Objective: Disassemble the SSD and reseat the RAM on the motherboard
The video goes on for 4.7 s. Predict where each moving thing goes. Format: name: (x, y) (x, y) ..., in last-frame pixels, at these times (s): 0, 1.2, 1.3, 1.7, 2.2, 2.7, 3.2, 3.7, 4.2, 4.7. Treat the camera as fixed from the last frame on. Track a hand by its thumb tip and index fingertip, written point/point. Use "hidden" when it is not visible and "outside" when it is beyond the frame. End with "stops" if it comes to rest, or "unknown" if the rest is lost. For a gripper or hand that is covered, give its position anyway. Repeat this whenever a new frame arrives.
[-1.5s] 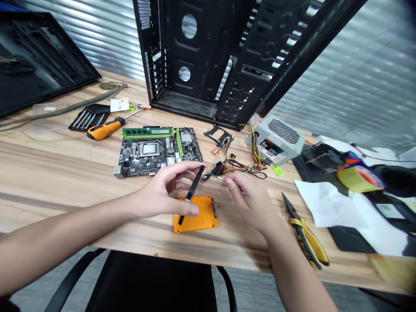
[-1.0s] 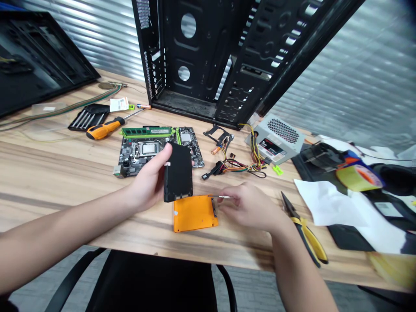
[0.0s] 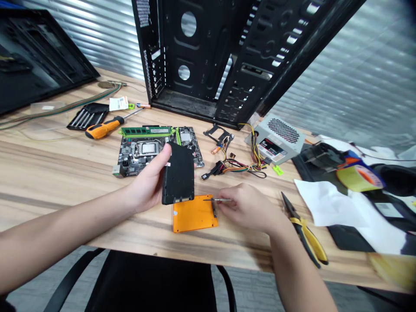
black SSD: (179, 173) (188, 186) (189, 186) (188, 186) (187, 186) (179, 172) (180, 174) (180, 174) (180, 175) (183, 180)
small silver precision screwdriver: (220, 200) (220, 196) (220, 196) (220, 199) (222, 191) (221, 189) (219, 190) stops
left hand: (172, 143)/(194, 156) (179, 162)/(196, 164) (180, 160)/(196, 164) (178, 164)/(195, 161) (176, 162)/(197, 162) (157, 135)/(192, 158) (164, 139)/(193, 159) (163, 137)/(192, 157) (161, 140)/(192, 157) (177, 173)/(188, 148)
right hand: (224, 204)/(221, 208) (212, 201)/(207, 200) (213, 201)/(207, 200) (214, 201)/(207, 201) (215, 198)/(211, 190) (225, 194)/(225, 196) (223, 195)/(222, 199) (224, 196)/(222, 199) (223, 195)/(221, 198) (223, 192)/(219, 194)

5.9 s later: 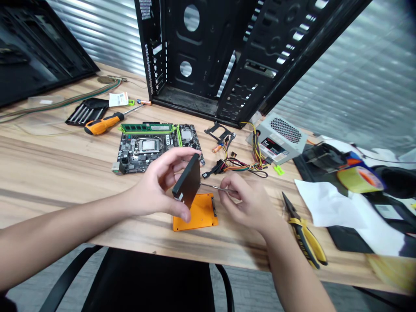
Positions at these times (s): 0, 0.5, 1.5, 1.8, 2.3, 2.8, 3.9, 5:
right hand: (225, 194)/(222, 193) (220, 191)/(219, 189) stops

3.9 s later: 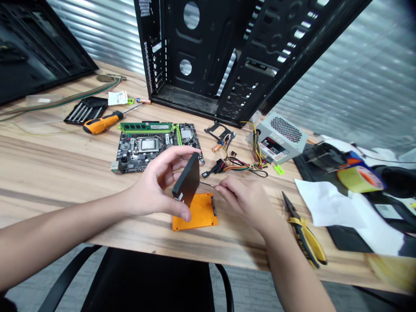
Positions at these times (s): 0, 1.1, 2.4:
small silver precision screwdriver: (214, 186) (216, 188) (223, 169)
left hand: (188, 228)/(199, 153) (192, 224)/(200, 154) (196, 226)/(183, 163)
right hand: (218, 188)/(222, 194) (219, 190)/(223, 193) (210, 172)/(213, 171)

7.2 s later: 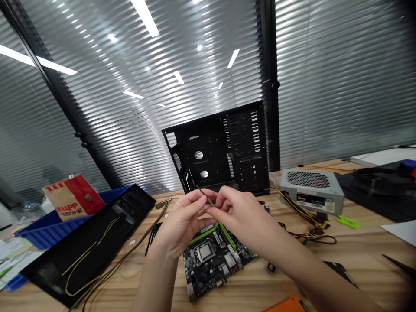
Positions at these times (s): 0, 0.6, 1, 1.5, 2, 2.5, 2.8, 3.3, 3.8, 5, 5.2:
small silver precision screwdriver: (207, 199) (213, 200) (216, 185) (228, 167) (231, 166) (218, 176) (221, 196) hidden hidden hidden hidden
left hand: (210, 195)/(214, 196) (213, 194)/(218, 196) (216, 192)/(212, 193) (220, 193)/(222, 196) (222, 197)/(224, 201) (221, 195)/(225, 200) (222, 195)/(226, 195) (181, 194)/(178, 198) (166, 232)/(163, 232) (166, 232)/(163, 235) (163, 237)/(163, 235)
right hand: (210, 209)/(218, 213) (218, 211)/(221, 213) (223, 195)/(223, 201) (228, 179)/(231, 186) (231, 175)/(234, 184) (226, 188)/(224, 193) (228, 202)/(231, 209) (225, 200)/(235, 207) (235, 200)/(249, 210) (231, 202)/(245, 212) (233, 193)/(247, 202)

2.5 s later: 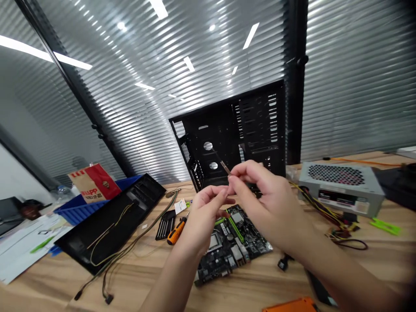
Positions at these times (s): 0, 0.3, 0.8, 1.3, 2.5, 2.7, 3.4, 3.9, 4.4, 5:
small silver precision screwdriver: (224, 166) (227, 188) hidden hidden hidden hidden hidden hidden hidden hidden
multicolored power supply cable bundle: (337, 232) (337, 232) (337, 232) (337, 232) (337, 232) (337, 232) (337, 232) (304, 232) (294, 222) (286, 203)
left hand: (228, 187)/(232, 193) (229, 187)/(233, 188) (187, 185)/(185, 188) (174, 220)/(171, 219) (175, 220)/(172, 222) (172, 223)/(172, 221) (200, 208)/(195, 208) (257, 244)/(238, 216) (257, 253)/(242, 222) (256, 254)/(242, 226)
right hand: (232, 180)/(230, 185) (236, 195)/(239, 202) (232, 193)/(243, 201) (242, 194)/(259, 206) (237, 196)/(253, 207) (241, 186)/(257, 196) unknown

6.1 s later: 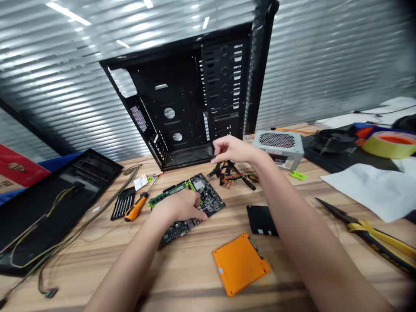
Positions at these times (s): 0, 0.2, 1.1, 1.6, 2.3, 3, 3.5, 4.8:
multicolored power supply cable bundle: (235, 174) (232, 176) (232, 181) (247, 172) (241, 171) (236, 167) (241, 167) (244, 171)
left hand: (207, 219)/(199, 210) (205, 222)/(198, 215) (206, 220)/(196, 217) (207, 218)/(198, 217) (208, 217)/(200, 213) (201, 221)/(197, 217) (193, 228)/(189, 221) (163, 226)/(170, 209)
right hand: (211, 163)/(222, 156) (213, 175)/(219, 165) (213, 181)/(210, 181) (215, 188)/(211, 184) (208, 189)/(206, 182) (213, 182)/(210, 183) (207, 172)/(203, 174) (207, 187)/(203, 185)

